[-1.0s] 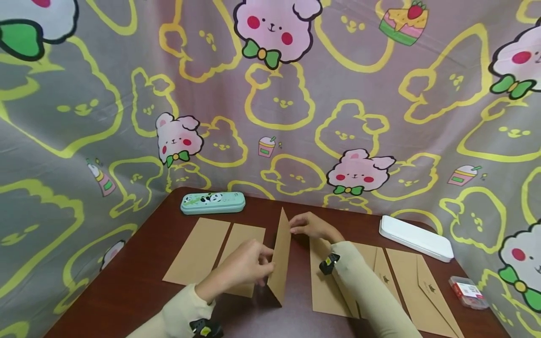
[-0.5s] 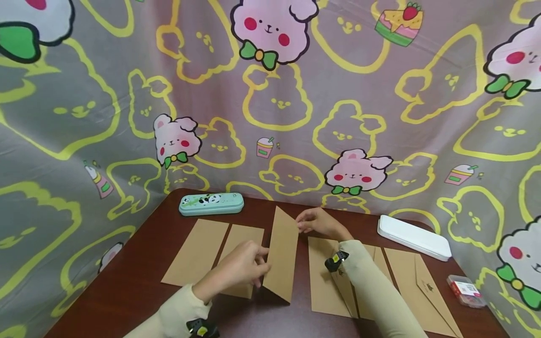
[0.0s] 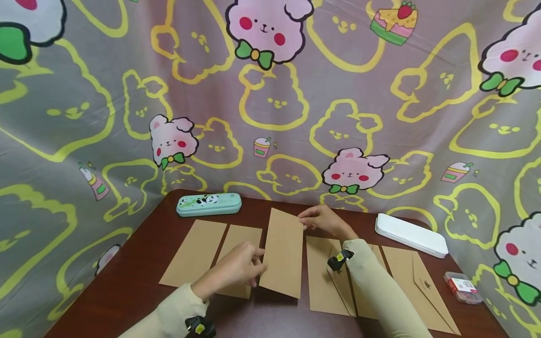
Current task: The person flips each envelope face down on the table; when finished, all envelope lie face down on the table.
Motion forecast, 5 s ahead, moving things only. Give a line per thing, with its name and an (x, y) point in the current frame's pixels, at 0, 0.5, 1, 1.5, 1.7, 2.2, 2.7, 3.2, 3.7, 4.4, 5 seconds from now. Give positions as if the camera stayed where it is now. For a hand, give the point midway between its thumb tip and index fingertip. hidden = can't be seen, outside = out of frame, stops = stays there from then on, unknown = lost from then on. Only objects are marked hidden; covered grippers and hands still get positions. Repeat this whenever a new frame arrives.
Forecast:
brown paper envelope: (283, 253) (282, 257) (277, 264) stops
left hand: (267, 267) (261, 275) (256, 281) (258, 282) (258, 282) (261, 281) (311, 289) (317, 304) stops
right hand: (299, 221) (299, 222) (294, 232) (292, 237) (292, 237) (292, 235) (336, 241) (337, 244) (339, 239) (339, 238) (336, 231)

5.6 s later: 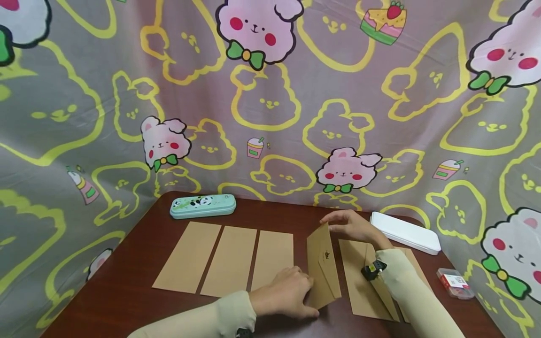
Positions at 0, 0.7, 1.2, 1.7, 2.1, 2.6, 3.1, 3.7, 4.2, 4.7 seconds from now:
left hand: (313, 305) (318, 303) (314, 301) (311, 281) (319, 270) (324, 284) (324, 285) (321, 285) stops
right hand: (325, 226) (320, 224) (320, 224) (319, 223) (320, 223) (318, 224) (318, 222) (317, 232) (318, 240) (318, 240)

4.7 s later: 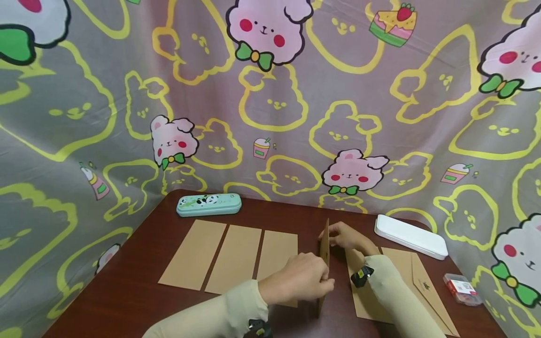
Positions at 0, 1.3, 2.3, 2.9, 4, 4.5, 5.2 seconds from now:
brown paper envelope: (325, 263) (330, 260) (324, 276) (323, 273) (321, 269) stops
left hand: (324, 285) (308, 288) (300, 297) (306, 307) (361, 310) (359, 315) (358, 315)
right hand: (323, 241) (345, 225) (328, 242) (326, 243) (375, 252) (374, 254) (380, 248)

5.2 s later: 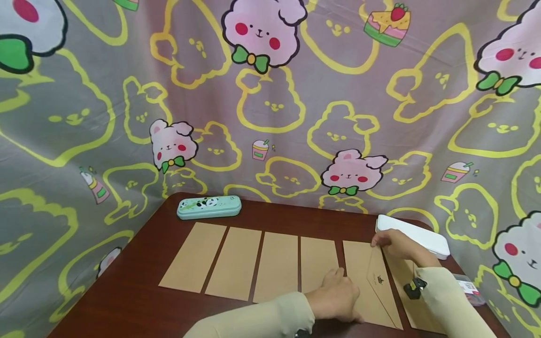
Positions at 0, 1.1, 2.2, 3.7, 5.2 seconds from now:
brown paper envelope: (371, 283) (372, 275) (368, 272) (365, 270) (363, 267)
left hand: (358, 316) (364, 312) (361, 304) (381, 289) (367, 284)
right hand: (380, 248) (370, 232) (362, 228) (364, 231) unknown

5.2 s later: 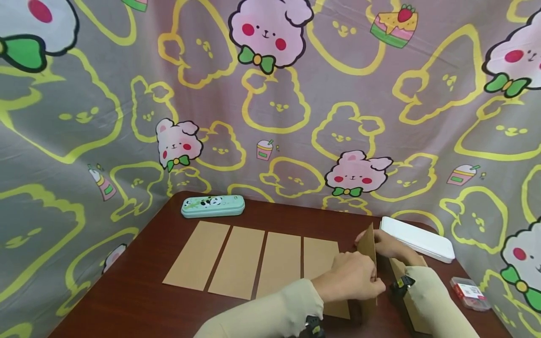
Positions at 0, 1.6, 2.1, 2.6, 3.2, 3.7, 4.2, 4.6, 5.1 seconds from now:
brown paper envelope: (367, 269) (372, 273) (370, 280) (369, 281) (365, 279) stops
brown paper envelope: (413, 295) (413, 295) (413, 295) (413, 295) (413, 295) (413, 295) (424, 303) stops
left hand: (370, 286) (348, 291) (348, 291) (356, 306) (398, 312) (416, 332) unknown

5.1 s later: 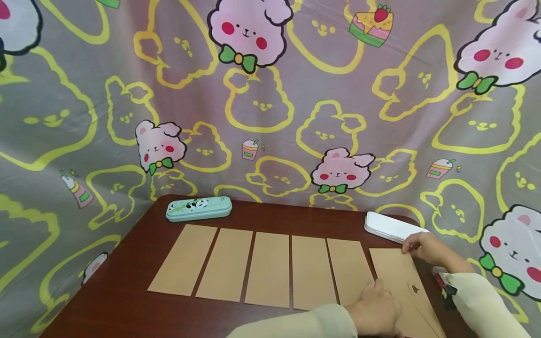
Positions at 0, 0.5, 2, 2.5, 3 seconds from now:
brown paper envelope: (406, 293) (407, 290) (403, 283) (396, 280) (398, 280)
left hand: (397, 333) (396, 324) (401, 312) unknown
right hand: (409, 255) (407, 248) (393, 237) stops

